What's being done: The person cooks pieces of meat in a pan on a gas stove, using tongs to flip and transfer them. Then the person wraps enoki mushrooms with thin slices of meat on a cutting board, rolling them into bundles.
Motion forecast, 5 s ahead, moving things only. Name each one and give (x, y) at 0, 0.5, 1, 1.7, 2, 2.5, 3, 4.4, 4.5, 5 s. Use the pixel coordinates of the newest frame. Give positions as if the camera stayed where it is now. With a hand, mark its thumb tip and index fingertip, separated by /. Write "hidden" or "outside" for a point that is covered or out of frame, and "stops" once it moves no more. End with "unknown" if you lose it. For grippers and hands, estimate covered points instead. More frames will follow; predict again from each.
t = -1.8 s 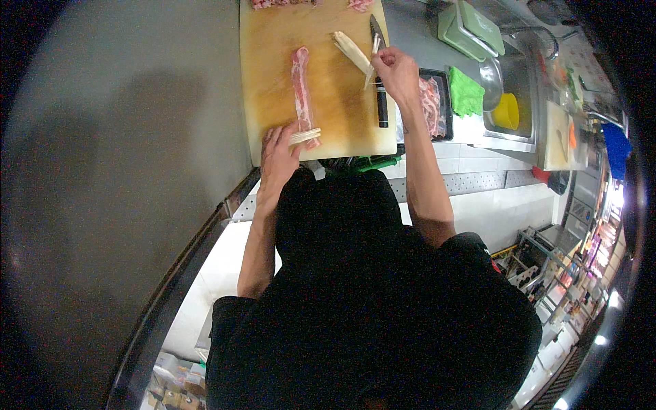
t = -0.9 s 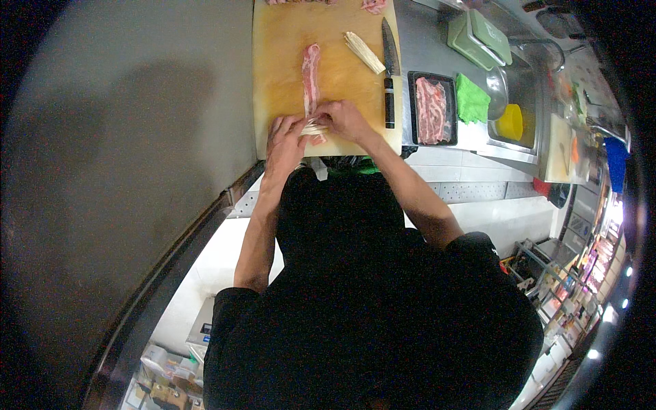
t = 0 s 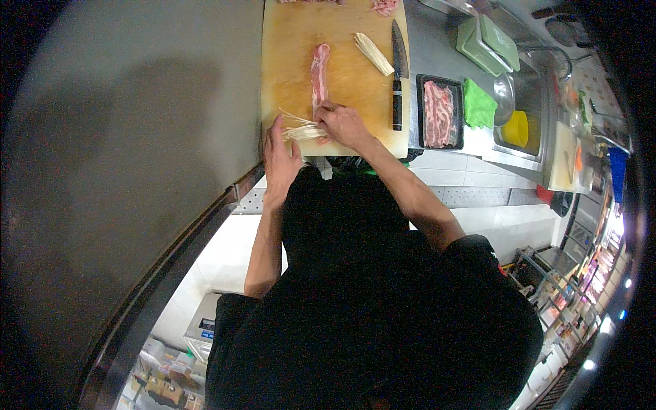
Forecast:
small enoki mushroom bundle: (304, 132) (316, 132) (321, 130) (305, 134) (300, 133) (319, 129) (321, 129) (309, 126) stops
left hand: (294, 141)/(280, 116) (312, 139)/(312, 121) (332, 127)/(330, 109) (350, 67)/(349, 47) (285, 126)/(282, 106) (311, 137)/(317, 124) (315, 136)/(317, 124) (318, 130)/(317, 124) (318, 132)/(316, 127) (319, 129)/(318, 119)
right hand: (320, 128)/(321, 117) (330, 128)/(328, 120) (377, 55)/(383, 51) (390, 65)/(388, 65) (314, 128)/(313, 124) (338, 130)/(337, 124) (328, 140)/(334, 138) (323, 126)/(326, 116) stops

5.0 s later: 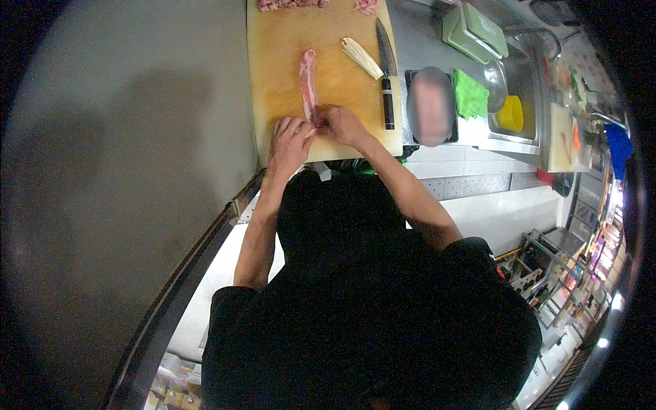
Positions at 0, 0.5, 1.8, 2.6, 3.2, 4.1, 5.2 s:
thin meat slice: (309, 92) (308, 90) (308, 82) stops
small enoki mushroom bundle: (302, 130) (306, 124) (300, 114) (299, 108) (302, 114) (303, 110) (302, 107)
left hand: (313, 134)/(311, 125) (312, 128)/(308, 121) (311, 120)/(308, 114) (308, 116)/(305, 109) (308, 121)/(308, 115) (307, 113)/(307, 105) (307, 113)/(306, 106)
right hand: (318, 130)/(318, 119) (317, 130)/(315, 117) (317, 119)/(314, 110) (315, 112)/(313, 101) (319, 118)/(317, 111) (321, 118)/(317, 107) (320, 110)/(316, 101)

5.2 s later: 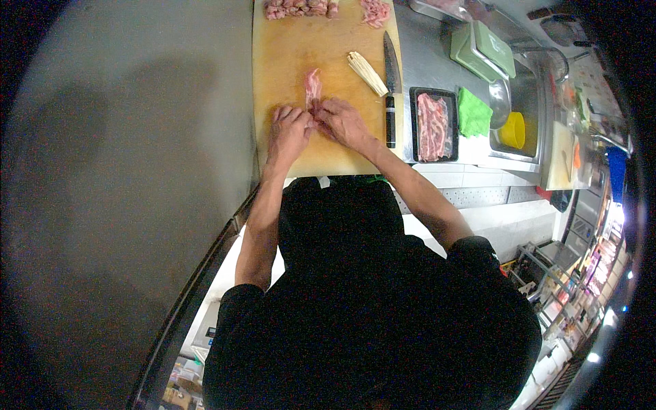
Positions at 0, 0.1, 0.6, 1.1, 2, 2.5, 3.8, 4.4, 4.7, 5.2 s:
thin meat slice: (314, 98) (312, 100) (312, 99) (311, 97) (310, 94) (311, 98) (310, 82) (334, 66) (347, 16) (330, 8)
small enoki mushroom bundle: (304, 122) (305, 124) (302, 114) (302, 111) (301, 102) (301, 106) (298, 82) (319, 53) (352, 1) outside
left hand: (309, 127)/(308, 120) (310, 129)/(309, 122) (308, 115)/(305, 112) (309, 116)/(308, 108) (310, 100)/(307, 95) (310, 109)/(307, 102) (303, 80)/(298, 71) (298, 160)/(296, 155) (295, 162)/(293, 157) (291, 160)/(290, 154)
right hand: (322, 125)/(319, 116) (322, 126)/(319, 119) (318, 119)/(318, 108) (317, 112)/(316, 104) (314, 103)/(314, 92) (319, 110)/(317, 102) (312, 89)/(312, 72) (336, 64)/(329, 71) (343, 8)/(346, 10) (377, 58)/(376, 55)

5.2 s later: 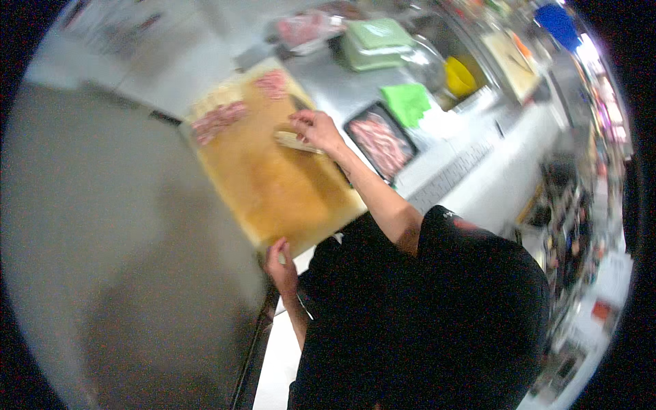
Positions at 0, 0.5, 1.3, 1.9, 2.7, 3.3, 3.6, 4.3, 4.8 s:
thin meat slice: hidden (384, 139) (383, 134) (386, 134) (414, 140) (426, 158) (382, 171) (283, 193) (278, 193)
left hand: (287, 243)/(284, 239) (342, 198)/(340, 192) (344, 209)/(341, 205) (345, 205)/(342, 202) (360, 143)/(359, 148) (388, 136)/(392, 133) (356, 146)/(361, 140) (258, 153)/(254, 151) (290, 161)/(288, 161)
right hand: (300, 124)/(298, 120) (383, 142)/(386, 135) (361, 139)/(368, 128) (362, 146)/(367, 144) (397, 134)/(387, 125) (434, 160)/(422, 151) (374, 206)/(361, 195) (307, 227)/(314, 232) (300, 138)/(305, 127)

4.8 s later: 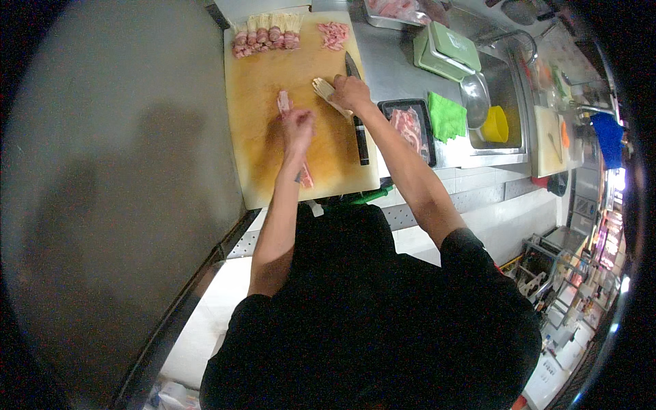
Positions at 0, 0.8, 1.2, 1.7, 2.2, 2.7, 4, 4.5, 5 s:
small enoki mushroom bundle: hidden (362, 92) (341, 106) (286, 169) (297, 171) (298, 172) (289, 168) (287, 165) (288, 161)
left hand: (312, 112)/(309, 111) (333, 104)/(329, 102) (332, 117)/(332, 117) (295, 174)/(294, 167) (297, 178)/(297, 166) (296, 179)/(296, 167) (297, 168)/(294, 162) (298, 168)/(295, 162) (294, 158)/(292, 152)
right hand: (332, 95)/(340, 88) (358, 90)/(356, 87) (336, 104)/(342, 105) (304, 173)/(302, 165) (308, 172)/(309, 165) (307, 183)/(314, 180) (305, 165)/(305, 158) (307, 171)/(303, 158) (306, 162)/(305, 147)

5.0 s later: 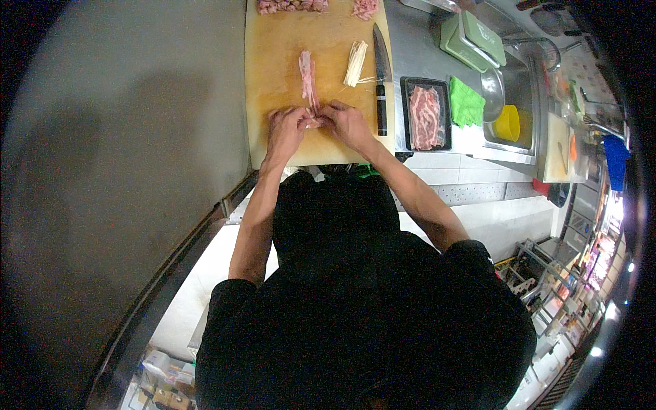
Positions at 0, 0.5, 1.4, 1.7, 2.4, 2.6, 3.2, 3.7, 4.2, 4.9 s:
thin meat slice: (309, 88) (307, 86) (307, 83) (306, 81) (306, 77) stops
small enoki mushroom bundle: (302, 123) (301, 119) (300, 112) (299, 108) (298, 103) (297, 100) (298, 101) (296, 95) (297, 91) (297, 88)
left hand: (309, 120)/(308, 115) (308, 126)/(307, 118) (306, 117)/(306, 108) (306, 108)/(305, 105) (303, 101)/(301, 96) (304, 102)/(303, 93) (301, 95)/(299, 88) (298, 95)/(299, 89) (305, 96)/(304, 88) (302, 92)/(306, 82)
right hand: (322, 126)/(322, 111) (320, 121)/(314, 112) (317, 114)/(312, 104) (315, 109)/(313, 101) (313, 106)/(311, 95) (315, 103)/(314, 94) (312, 102)/(311, 92) (311, 95)/(309, 88) (311, 88)/(310, 81) (312, 87)/(311, 81)

